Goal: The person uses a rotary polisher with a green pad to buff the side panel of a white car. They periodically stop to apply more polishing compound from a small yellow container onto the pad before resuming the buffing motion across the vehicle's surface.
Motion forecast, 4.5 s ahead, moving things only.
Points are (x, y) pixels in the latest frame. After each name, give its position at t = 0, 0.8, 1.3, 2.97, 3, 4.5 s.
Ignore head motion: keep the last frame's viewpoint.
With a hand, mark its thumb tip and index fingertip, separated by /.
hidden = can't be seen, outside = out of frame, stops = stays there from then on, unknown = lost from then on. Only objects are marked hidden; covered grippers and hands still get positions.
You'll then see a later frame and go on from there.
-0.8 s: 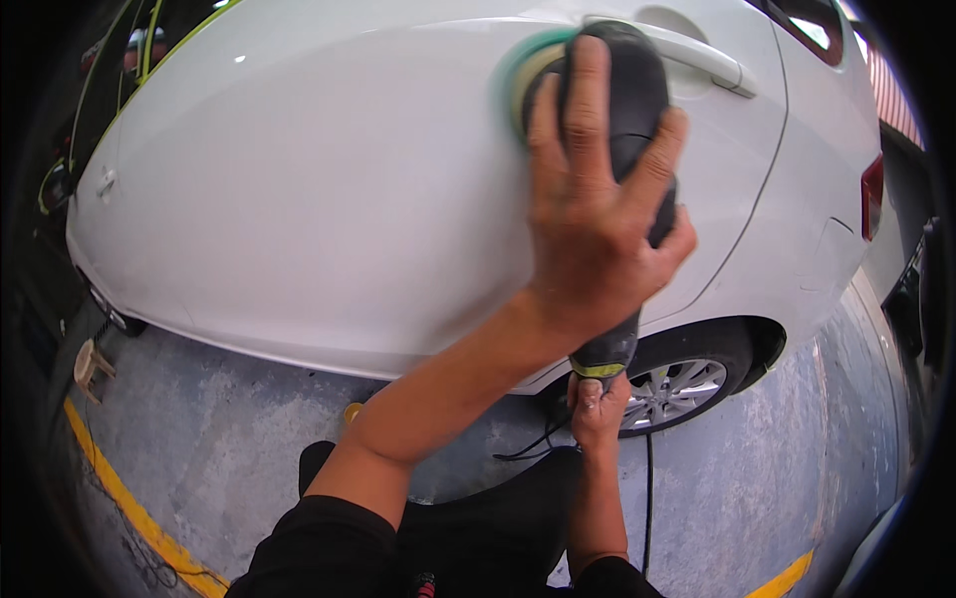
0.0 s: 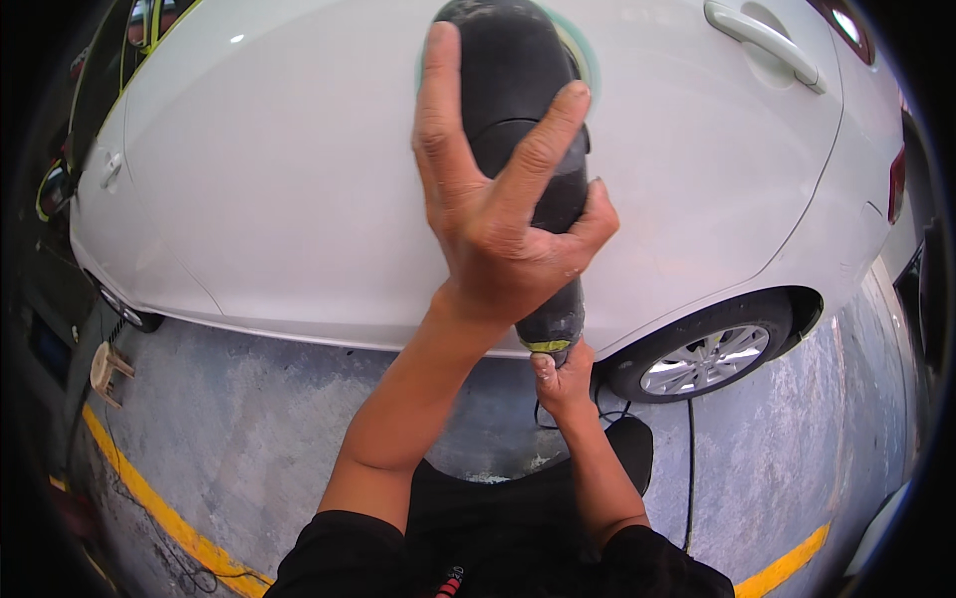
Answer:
black rotary polisher with green pad: (523, 149) (522, 201) (729, 219) (682, 237) (693, 243) (424, 285)
left hand: (576, 179)/(590, 98) (592, 216)/(579, 135) (765, 264)/(791, 236) (711, 295)/(743, 272) (719, 303)/(748, 279) (463, 315)/(386, 280)
right hand: (526, 354)/(545, 318) (546, 373)/(573, 322) (666, 379)/(650, 361) (620, 384)/(609, 370) (622, 384)/(612, 368) (473, 397)/(486, 356)

